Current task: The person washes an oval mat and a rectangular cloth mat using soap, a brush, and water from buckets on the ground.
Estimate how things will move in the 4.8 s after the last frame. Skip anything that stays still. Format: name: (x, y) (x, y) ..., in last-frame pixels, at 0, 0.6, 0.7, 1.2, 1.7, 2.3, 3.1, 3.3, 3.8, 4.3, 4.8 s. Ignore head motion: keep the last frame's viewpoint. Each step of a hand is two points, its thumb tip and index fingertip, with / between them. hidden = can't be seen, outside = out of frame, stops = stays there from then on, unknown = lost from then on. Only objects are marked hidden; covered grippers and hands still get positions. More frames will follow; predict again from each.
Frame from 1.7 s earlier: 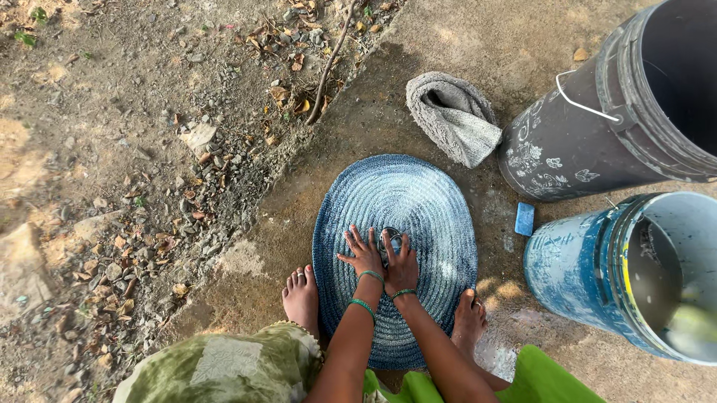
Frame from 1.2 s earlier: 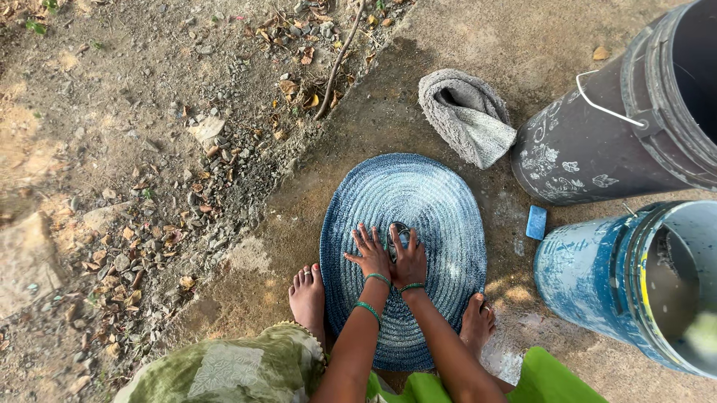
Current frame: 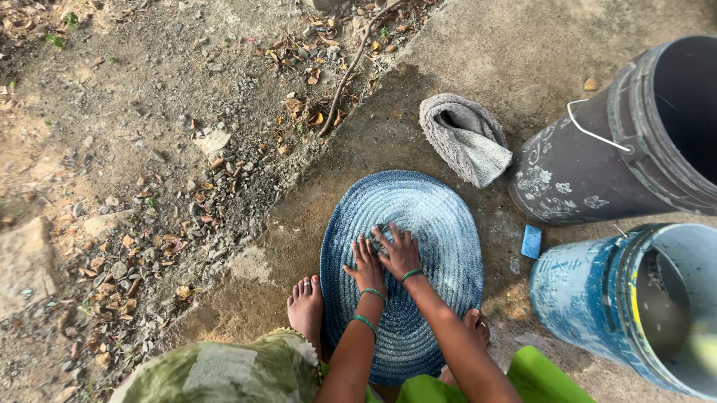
green and black scrub brush: (387, 237) (388, 234) (389, 226) (420, 211) (400, 259) (410, 248) (430, 207) (427, 226) (429, 279) (431, 246) (440, 193)
left hand: (372, 275)/(367, 240) (368, 275)/(371, 240) (366, 274)/(376, 240) (364, 272)/(376, 239) (368, 271)/(368, 238) (397, 276)/(394, 249) (388, 282)/(394, 248) (389, 285)/(395, 248) (397, 279)/(400, 247) (399, 283)/(415, 254) (395, 286)/(417, 256)
right hand: (381, 255)/(376, 228) (381, 249)/(376, 224) (385, 238)/(381, 214) (411, 224)/(416, 199) (396, 280)/(384, 254) (407, 264)/(404, 238) (422, 221)/(423, 197) (421, 241)/(423, 214) (420, 291)/(421, 264) (426, 258)/(425, 233) (431, 204)/(432, 182)

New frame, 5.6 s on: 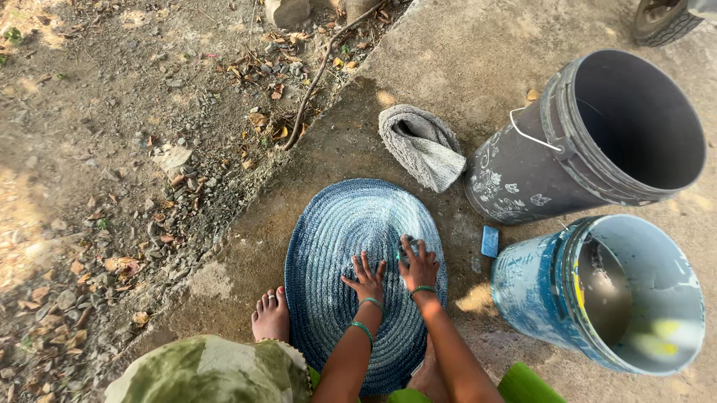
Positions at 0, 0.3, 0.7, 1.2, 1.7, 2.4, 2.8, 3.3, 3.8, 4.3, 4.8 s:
green and black scrub brush: (409, 251) (389, 274) (388, 260) (391, 203) (387, 202) (372, 263) (373, 245) (386, 207) (385, 198) (361, 244) (356, 248)
left hand: (368, 287)/(382, 257) (371, 284)/(372, 255) (370, 284)/(374, 256) (368, 289)/(379, 257) (365, 289)/(377, 257) (376, 309)/(353, 259) (379, 309)/(354, 258) (371, 302)/(357, 255) (378, 308)/(357, 259) (359, 285)/(348, 254) (351, 282)/(340, 255)
right hand: (400, 262)/(402, 236) (381, 285)/(382, 260) (384, 270)/(380, 245) (386, 215)/(384, 192) (380, 215)/(379, 191) (366, 278)/(363, 251) (370, 258)/(364, 232) (381, 219)/(378, 195) (377, 207)/(380, 184) (355, 259)/(352, 232) (355, 265)/(348, 238)

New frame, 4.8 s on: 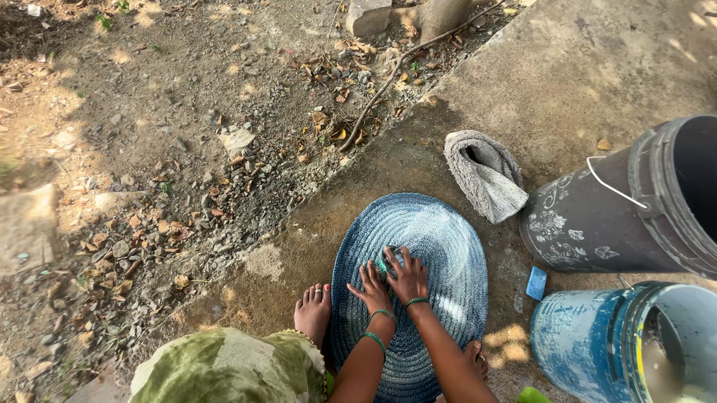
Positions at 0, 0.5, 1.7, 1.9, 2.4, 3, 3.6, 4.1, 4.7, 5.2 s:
green and black scrub brush: (393, 261) (404, 237) (399, 253) (391, 264) (393, 242) (424, 216) (413, 251) (404, 309) (409, 282) (442, 256)
right hand: (388, 277)/(387, 249) (399, 251)/(399, 225) (391, 267)/(391, 240) (383, 277)/(382, 252) (387, 256)/(384, 230) (415, 227)/(422, 203) (405, 267)/(406, 238) (398, 326)/(386, 299) (402, 292)/(403, 266) (429, 266)/(441, 242)

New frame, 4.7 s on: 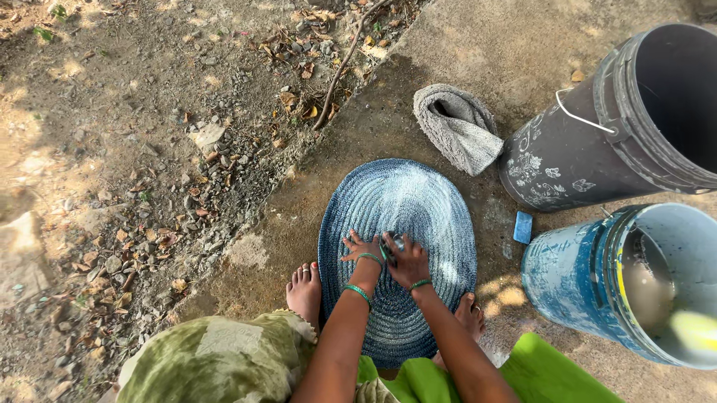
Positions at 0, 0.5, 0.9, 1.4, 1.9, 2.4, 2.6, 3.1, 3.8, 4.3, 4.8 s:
green and black scrub brush: (394, 249) (424, 218) (415, 253) (414, 281) (408, 234) (428, 205) (422, 214) (429, 275) (435, 247) (446, 193) (442, 197)
left hand: (381, 262)/(375, 234) (373, 267)/(375, 235) (374, 261)/(373, 232) (402, 273)/(385, 240) (390, 241)/(385, 221) (388, 253)/(393, 228) (393, 252)/(397, 234) (394, 260)/(399, 236) (409, 274)/(416, 250) (405, 281)/(419, 252) (404, 278)/(420, 250)
right hand: (389, 260)/(386, 234) (413, 231)/(422, 205) (407, 267)/(409, 236) (402, 294)/(398, 268) (400, 244)/(401, 221) (419, 219)/(425, 194) (414, 228)/(418, 202) (421, 285)/(421, 256) (423, 254)/(435, 231) (435, 204)/(444, 182) (431, 211)/(443, 185)

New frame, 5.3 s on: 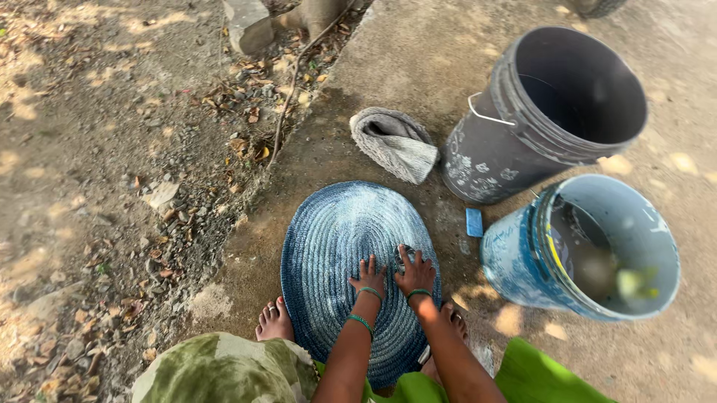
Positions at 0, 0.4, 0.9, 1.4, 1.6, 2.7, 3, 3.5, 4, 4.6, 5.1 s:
blue oval braided mat: (360, 282) (360, 282) (360, 282) (360, 282) (360, 282) (360, 282) (360, 282) (358, 271) (348, 245) (347, 218) (349, 223)
green and black scrub brush: (408, 261) (408, 270) (410, 265) (415, 271) (418, 272) (464, 262) stops
left hand: (378, 289)/(385, 263) (376, 293)/(378, 266) (372, 285)/(373, 258) (374, 285)/(373, 259) (375, 284)/(373, 258) (368, 284)/(363, 261) (368, 281)/(363, 254) (389, 264)/(380, 231) (386, 254)/(374, 224) (371, 198)/(386, 184) (368, 213)/(379, 197)
right hand: (398, 272)/(402, 245) (396, 283)/(402, 254) (399, 278)/(422, 254) (406, 270)/(423, 257) (408, 267)/(421, 257) (419, 257)/(431, 247) (419, 265)/(442, 258) (411, 249)/(420, 256) (396, 205)/(395, 209) (418, 180)/(415, 191) (388, 216)/(396, 188)

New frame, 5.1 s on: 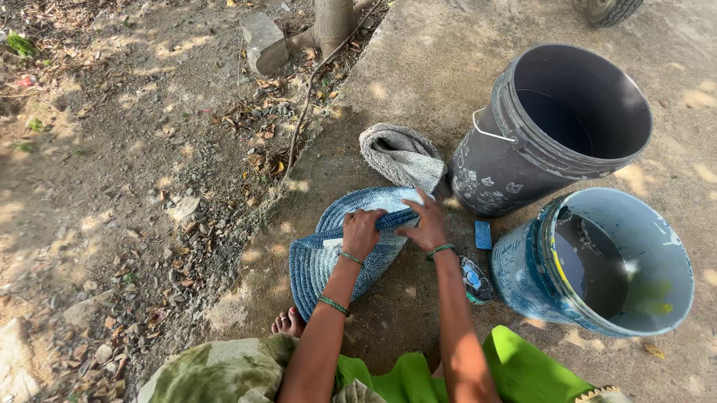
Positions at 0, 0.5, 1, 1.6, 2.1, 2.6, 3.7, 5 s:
blue oval braided mat: (353, 241) (378, 246) (381, 244) (380, 241) (381, 242) (381, 237) (380, 222) (378, 229)
left hand: (373, 229)/(384, 214) (348, 233)/(351, 221) (351, 271)/(339, 249) (358, 283)/(363, 259) (364, 285)/(363, 260) (359, 271)/(362, 256) (368, 232)/(367, 247) (365, 233)/(359, 253)
right hand: (394, 232)/(402, 204) (409, 229)/(426, 240) (432, 251)/(451, 233) (371, 280)/(378, 256) (376, 289)/(383, 259) (403, 264)/(399, 254) (376, 214)/(388, 196) (367, 223)/(381, 202)

